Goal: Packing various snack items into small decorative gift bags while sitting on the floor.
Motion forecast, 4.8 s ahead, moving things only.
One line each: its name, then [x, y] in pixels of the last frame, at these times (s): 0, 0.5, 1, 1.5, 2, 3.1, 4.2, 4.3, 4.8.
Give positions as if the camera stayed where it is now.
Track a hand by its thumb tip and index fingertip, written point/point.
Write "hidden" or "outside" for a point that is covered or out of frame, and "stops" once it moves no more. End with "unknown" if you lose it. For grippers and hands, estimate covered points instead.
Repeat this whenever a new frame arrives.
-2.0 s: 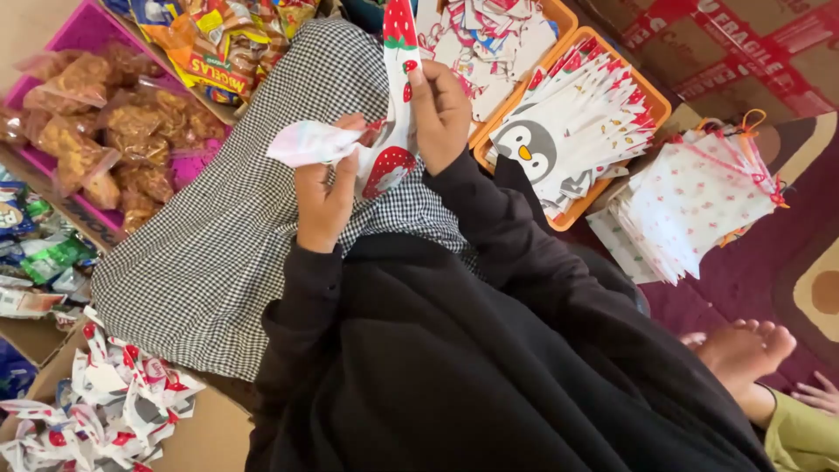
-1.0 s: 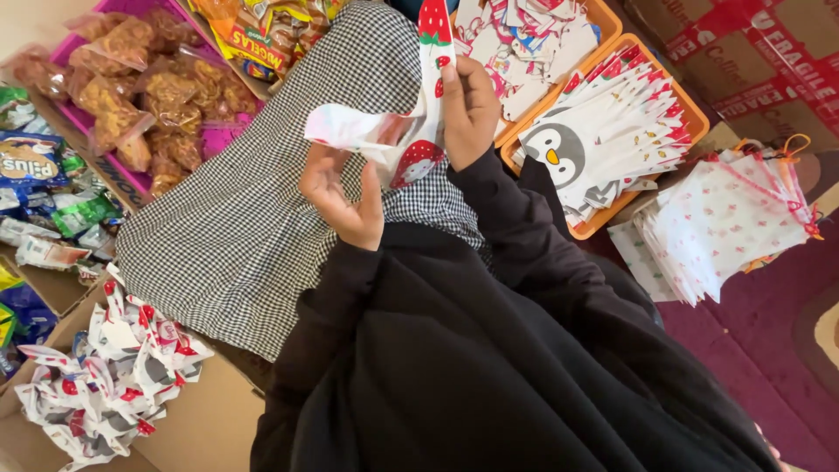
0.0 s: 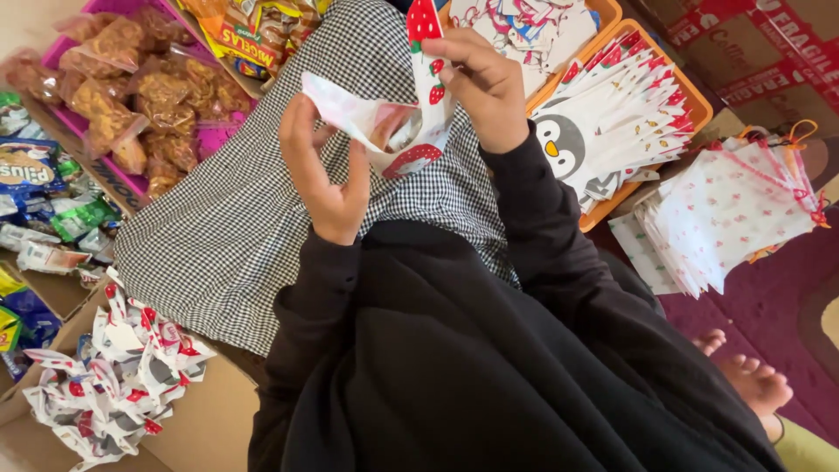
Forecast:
small paper gift tag: hidden hidden hidden hidden hidden [553, 17] [442, 14] [441, 13] [434, 103]
left hand: [354, 137]/[309, 101] [322, 122]/[323, 138] [316, 118]/[320, 85] [334, 104]/[267, 64] [367, 120]/[355, 111] [373, 126]/[370, 122] [396, 143]/[396, 132] [396, 144]/[396, 133] [435, 144]/[434, 129]
right hand: [442, 68]/[428, 47] [439, 74]/[421, 58] [441, 72]/[421, 48] [427, 78]/[424, 31] [451, 53]/[455, 11] [554, 9]/[563, 0] [458, 51]/outside [455, 60]/outside [458, 101]/[445, 22]

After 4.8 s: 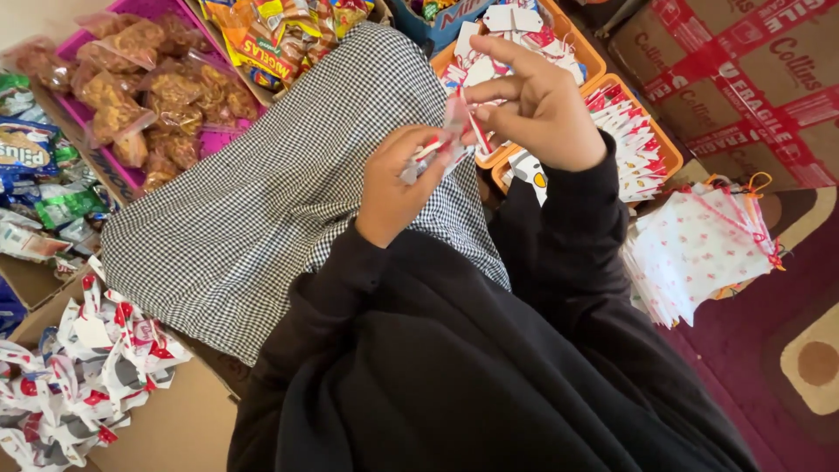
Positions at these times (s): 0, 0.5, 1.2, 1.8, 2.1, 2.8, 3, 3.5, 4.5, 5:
white strawberry-print gift bag: [430, 155] [422, 152] [456, 136] [418, 152] [401, 152] [414, 163] [412, 167] [416, 176] [394, 161] [383, 152]
small paper gift tag: [455, 113] [459, 110] [453, 142] [449, 165] [437, 166] [455, 171] [456, 183] [431, 182] [375, 180] [359, 167]
left hand: [451, 151]/[451, 138] [446, 139]/[443, 110] [451, 149]/[460, 113] [405, 179]/[380, 121] [363, 144]/[380, 136] [399, 152]/[412, 149] [408, 155]/[413, 164] [408, 174]/[403, 164] [355, 148]/[377, 135] [315, 148]/[329, 137]
right hand: [476, 113]/[472, 42] [477, 126]/[478, 60] [470, 116]/[476, 87] [481, 94]/[486, 73] [475, 185]/[463, 55] [449, 107]/[437, 100] [431, 156]/[419, 101] [422, 137]/[404, 121] [419, 155]/[395, 158] [483, 103]/[464, 123]

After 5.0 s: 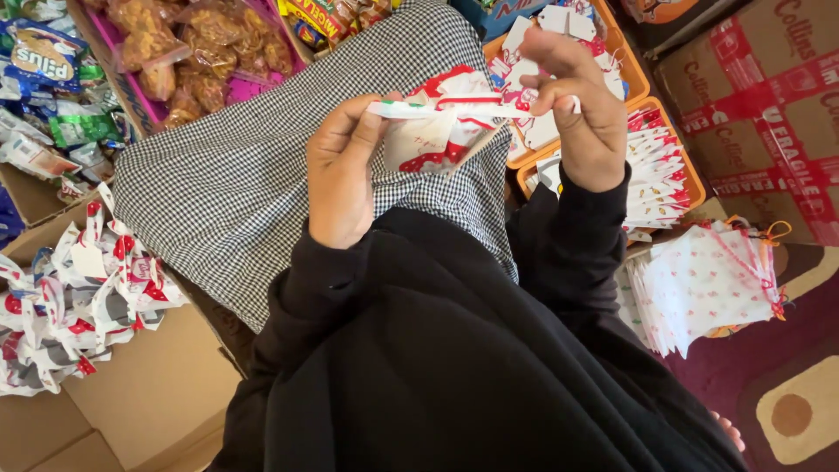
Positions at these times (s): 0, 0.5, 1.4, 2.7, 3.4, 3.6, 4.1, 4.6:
white strawberry-print gift bag: [443, 128] [420, 124] [383, 144] [321, 158] [203, 238] [106, 310] [87, 382] [66, 378]
small paper gift tag: [416, 139] [450, 147] hidden hidden hidden hidden hidden hidden
left hand: [375, 111]/[391, 102] [362, 108]/[383, 95] [333, 120]/[358, 108] [233, 122]/[258, 123] [218, 249]/[164, 249] [122, 322]/[81, 332] [109, 386]/[81, 403] [94, 356]/[60, 411]
right hand: [559, 97]/[531, 114] [457, 126]/[471, 95] [446, 142]/[438, 145] [385, 135]/[371, 136] [318, 175]/[306, 121] [415, 54]/outside [413, 50]/outside [410, 45]/outside

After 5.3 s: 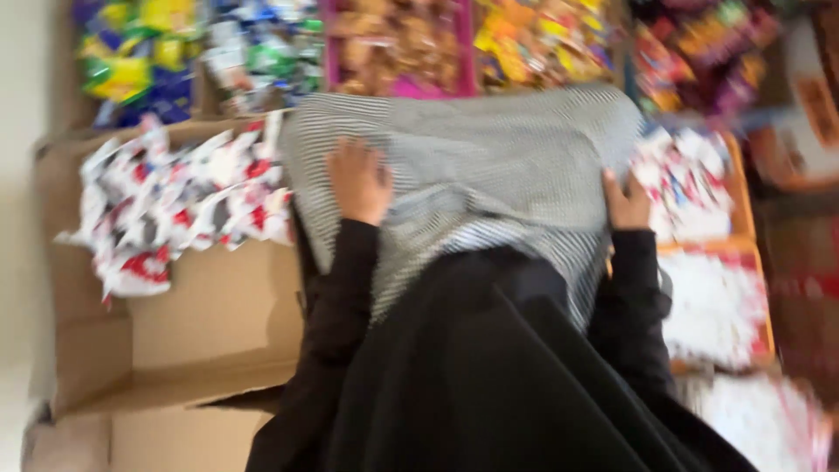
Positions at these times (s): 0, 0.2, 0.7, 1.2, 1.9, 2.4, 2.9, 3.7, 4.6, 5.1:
white penguin-print gift bag: [675, 299] [675, 299] [675, 299] [673, 283] [792, 181] [590, 132] [510, 140] [432, 41] outside outside
left hand: [387, 169]/[379, 155] [380, 161]/[377, 143] [388, 157]/[382, 148] [384, 156]/[382, 149] [408, 159]/[410, 148] [524, 168]/[510, 134] [504, 169]/[493, 152] [421, 89]/[413, 67] [393, 60]/[393, 50] [402, 72]/[385, 35]
right hand: [604, 172]/[625, 166] [608, 245]/[613, 228] [689, 282]/[693, 290] [668, 284]/[670, 290] [740, 196]/[735, 203] [592, 149]/[582, 170] [508, 158]/[511, 163] [482, 71]/[476, 64] [403, 72]/[402, 27] [387, 77]/[377, 54]

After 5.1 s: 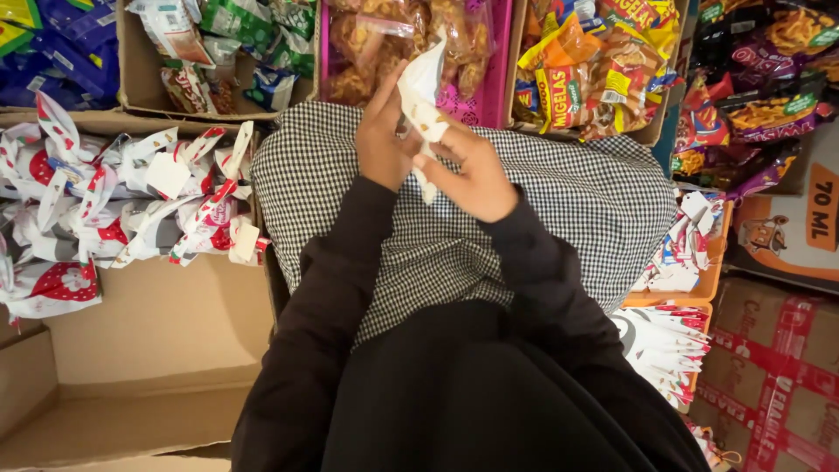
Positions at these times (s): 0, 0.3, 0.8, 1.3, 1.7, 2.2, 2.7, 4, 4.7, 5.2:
white penguin-print gift bag: [422, 87] [397, 95] [408, 85] [452, 76] [601, 116] [631, 145] [591, 141] [518, 190] [497, 129] [463, 130]
clear packet of brown snacks: hidden hidden [449, 49] [562, 130] [671, 133] [726, 155] hidden [519, 194] [474, 135] [457, 136]
left hand: [424, 115]/[413, 71] [399, 87]/[367, 46] [431, 92]/[370, 38] [472, 92]/[443, 36] [590, 141]/[617, 94] [620, 186]/[657, 130] [608, 213]/[649, 100] [518, 223]/[510, 195] [272, 49]/[265, 38] [291, 94]/[277, 93]
right hand: [416, 159]/[407, 123] [469, 61]/[462, 54] [442, 66]/[445, 41] [596, 149]/[575, 119] [671, 165]/[648, 139] [680, 185]/[679, 177] [589, 223]/[583, 188] [547, 154]/[546, 132] [538, 90]/[536, 91] [526, 110]/[517, 102]

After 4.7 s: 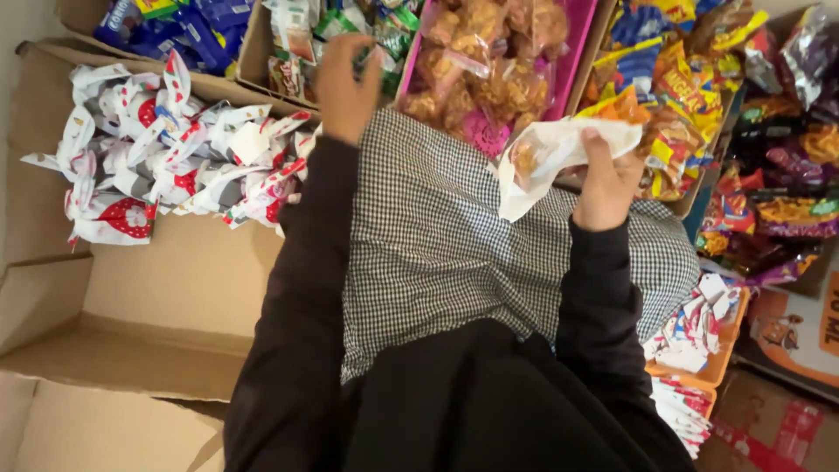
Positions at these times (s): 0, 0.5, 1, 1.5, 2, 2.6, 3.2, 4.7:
white penguin-print gift bag: [548, 157] [517, 153] [512, 163] [526, 208] [532, 212] [522, 194] [508, 202] [485, 176]
clear packet of brown snacks: [526, 159] [510, 157] [513, 168] [517, 210] hidden hidden hidden [465, 177]
blue and white Pilus snack packet: hidden hidden [391, 57] [511, 188] [512, 209] [482, 177] [481, 198] [492, 177]
left hand: [376, 51]/[372, 42] [363, 100]/[352, 96] [386, 72]/[375, 45] [485, 186]/[506, 182] [501, 216]/[509, 229] [504, 205]/[496, 206] [488, 241]/[491, 235] [254, 121]/[240, 108]
right hand: [591, 131]/[589, 132] [577, 146]/[570, 138] [585, 152]/[575, 132] [597, 160]/[574, 176] [581, 175]/[557, 188] [520, 198]/[500, 207] [523, 185]/[512, 188] [552, 157]/[545, 147]

